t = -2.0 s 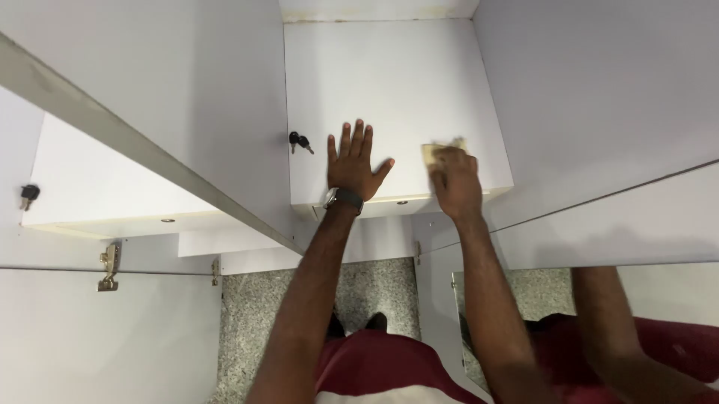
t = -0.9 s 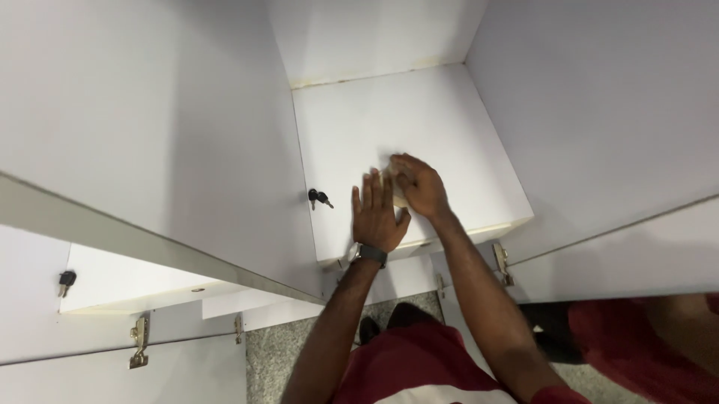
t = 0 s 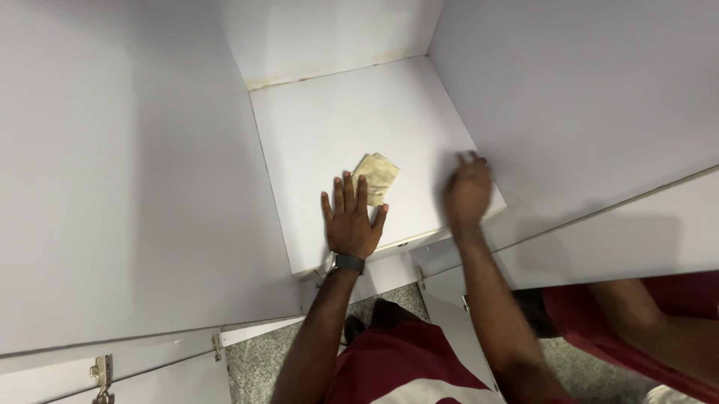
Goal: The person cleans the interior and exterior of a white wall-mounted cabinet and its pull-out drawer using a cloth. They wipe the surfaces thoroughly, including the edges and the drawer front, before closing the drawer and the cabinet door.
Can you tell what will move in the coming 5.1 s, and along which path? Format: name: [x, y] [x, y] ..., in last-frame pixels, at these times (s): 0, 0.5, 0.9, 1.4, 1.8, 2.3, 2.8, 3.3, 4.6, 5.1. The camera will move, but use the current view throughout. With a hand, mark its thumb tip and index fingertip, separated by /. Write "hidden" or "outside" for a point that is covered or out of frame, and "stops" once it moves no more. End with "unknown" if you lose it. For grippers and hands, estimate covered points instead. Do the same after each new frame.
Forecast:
pale yellow cloth: [376, 177] [417, 152] [399, 133] [381, 194] [370, 146] [333, 217] [380, 216] [428, 214] [427, 196] [480, 192]
bunch of black-headed keys: [467, 159] [498, 181] stops
left hand: [385, 206]/[361, 176] [366, 204]/[348, 175] [369, 202]/[345, 175] [361, 204]/[327, 182] [353, 196]/[334, 184] [385, 199]/[351, 179] [371, 220]/[329, 197] [432, 191]/[435, 165] [400, 214]/[381, 186] [402, 228]/[378, 191]
right hand: [459, 171]/[460, 155] [411, 165]/[413, 150] [391, 142]/[404, 118] [377, 210]/[381, 180] [366, 156]/[375, 131] [355, 183]/[348, 174] [421, 205]/[419, 191] [457, 179]/[449, 163] [409, 207]/[418, 187] [464, 194]/[477, 173]

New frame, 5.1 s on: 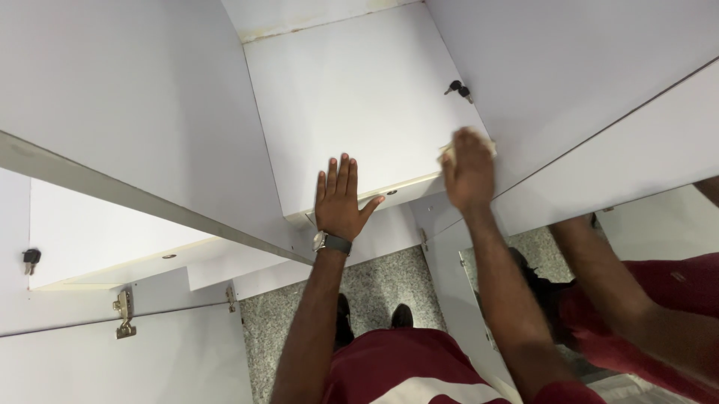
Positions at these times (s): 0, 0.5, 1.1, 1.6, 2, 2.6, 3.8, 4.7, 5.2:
pale yellow cloth: [463, 150] [379, 175] [372, 212] [362, 221] [359, 222] [378, 202] [454, 174] [483, 176] [486, 187]
left hand: [380, 196]/[351, 159] [356, 208]/[350, 178] [383, 238]/[385, 229] [368, 235]/[371, 225] [370, 231]/[360, 221] [385, 221]/[371, 209] [433, 200]/[443, 181] [451, 199]/[474, 180] [456, 206]/[481, 192]
right hand: [444, 155]/[459, 130] [361, 198]/[360, 174] [373, 230]/[368, 217] [371, 241]/[362, 227] [368, 234]/[359, 223] [383, 219]/[381, 212] [448, 185]/[451, 177] [484, 181]/[485, 173] [489, 191]/[486, 186]

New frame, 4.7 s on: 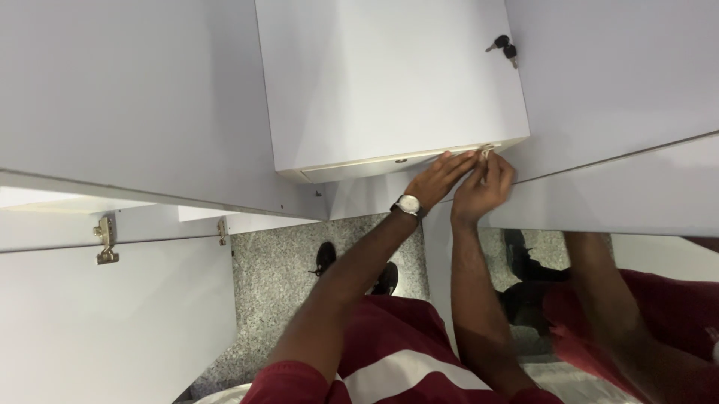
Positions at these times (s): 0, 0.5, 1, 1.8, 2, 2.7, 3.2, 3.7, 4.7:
pale yellow cloth: [484, 153] [489, 166] [468, 184] [351, 191] [332, 187] [304, 127] stops
white drawer with lock: [400, 163] [400, 163] [400, 163] [400, 163] [400, 163] [400, 163] [403, 183] [401, 204] [392, 249]
left hand: [448, 169]/[477, 156] [454, 178]/[482, 170] [440, 200]/[462, 182] [371, 210]/[359, 192] [369, 200]/[345, 180] [369, 180]/[340, 152] [329, 189]/[335, 184] [309, 206]/[318, 203] [371, 256]/[353, 244]
right hand: [481, 158]/[486, 149] [489, 171]/[488, 165] [467, 183]/[472, 181] [363, 193]/[363, 188] [349, 179]/[348, 171] [439, 206]/[433, 203] [473, 186]/[443, 185] [467, 207]/[439, 196] [415, 254]/[423, 234]

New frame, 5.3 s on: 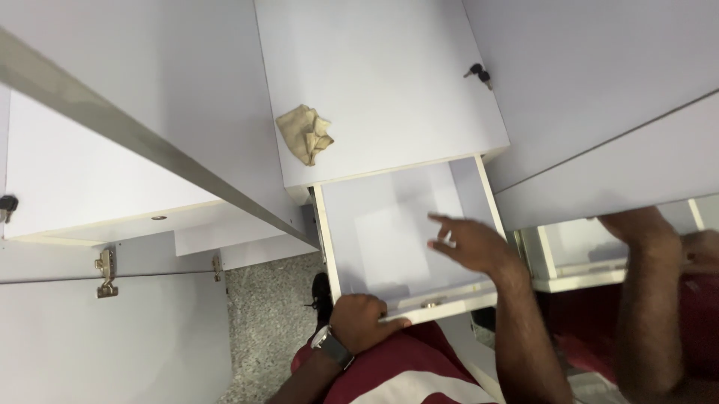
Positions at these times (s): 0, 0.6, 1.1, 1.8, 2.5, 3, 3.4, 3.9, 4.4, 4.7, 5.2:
pale yellow cloth: [304, 134] [291, 131] [349, 215] [362, 214] [364, 208] [362, 200] [361, 196] [397, 195] [367, 181] [394, 182] [395, 177]
white drawer with lock: [431, 312] [411, 341] stops
left hand: [409, 325]/[381, 319] [403, 314]/[376, 323] [378, 249]/[366, 261] [362, 221]/[358, 211] [375, 225]/[363, 203] [367, 229]/[360, 198] [356, 215]/[350, 197] [385, 228]/[353, 202] [385, 225]/[356, 202] [382, 224]/[365, 201] [382, 226]/[364, 202]
right hand: [429, 247]/[428, 221] [312, 161]/[294, 139] [364, 210]/[352, 210] [365, 226]/[367, 221] [375, 228]/[368, 211] [374, 219]/[366, 202] [368, 215]/[368, 199] [390, 208]/[393, 189] [369, 194]/[370, 177] [389, 191]/[391, 171] [390, 191]/[392, 173]

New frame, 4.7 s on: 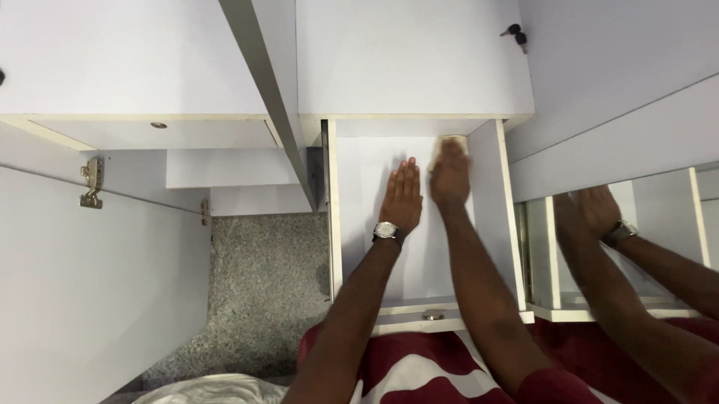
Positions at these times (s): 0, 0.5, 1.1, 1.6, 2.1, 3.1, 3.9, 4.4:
pale yellow cloth: [451, 150] [459, 146] [426, 147] [399, 148] [375, 150] [370, 177] [367, 175] [373, 220]
left hand: [422, 194]/[411, 164] [422, 195]/[410, 166] [415, 194]/[413, 165] [419, 199]/[407, 167] [413, 177]/[383, 150] [397, 189]/[383, 174] [395, 186]/[375, 152] [402, 233]/[372, 205]
right hand: [437, 159]/[444, 139] [440, 160]/[446, 141] [428, 167]/[421, 150] [410, 159]/[404, 145] [407, 157]/[404, 146] [395, 195]/[386, 182] [399, 180]/[394, 172] [394, 175]/[392, 162]

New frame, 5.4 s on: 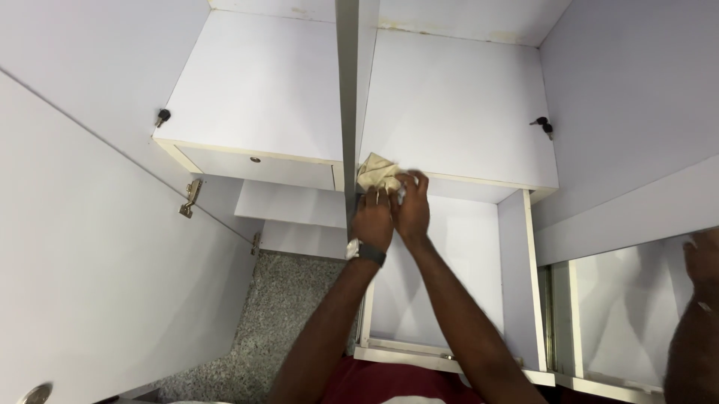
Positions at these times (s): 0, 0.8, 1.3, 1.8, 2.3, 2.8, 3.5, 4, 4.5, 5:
pale yellow cloth: [380, 174] [383, 176] [374, 232] [372, 249] [424, 238] [436, 221] [440, 202] [486, 238] [446, 333] [509, 252]
left hand: [382, 207]/[382, 190] [388, 189]/[379, 171] [379, 241]/[377, 238] [377, 261]/[372, 254] [418, 242]/[421, 223] [414, 243]/[408, 223] [407, 244]/[405, 220] [406, 244]/[404, 223] stops
right hand: [391, 190]/[399, 177] [388, 188]/[384, 181] [381, 247]/[377, 243] [377, 271]/[376, 258] [431, 250]/[429, 240] [422, 240]/[417, 223] [427, 222]/[432, 201] [455, 242]/[488, 234] [444, 319]/[450, 320] [521, 254]/[522, 255]

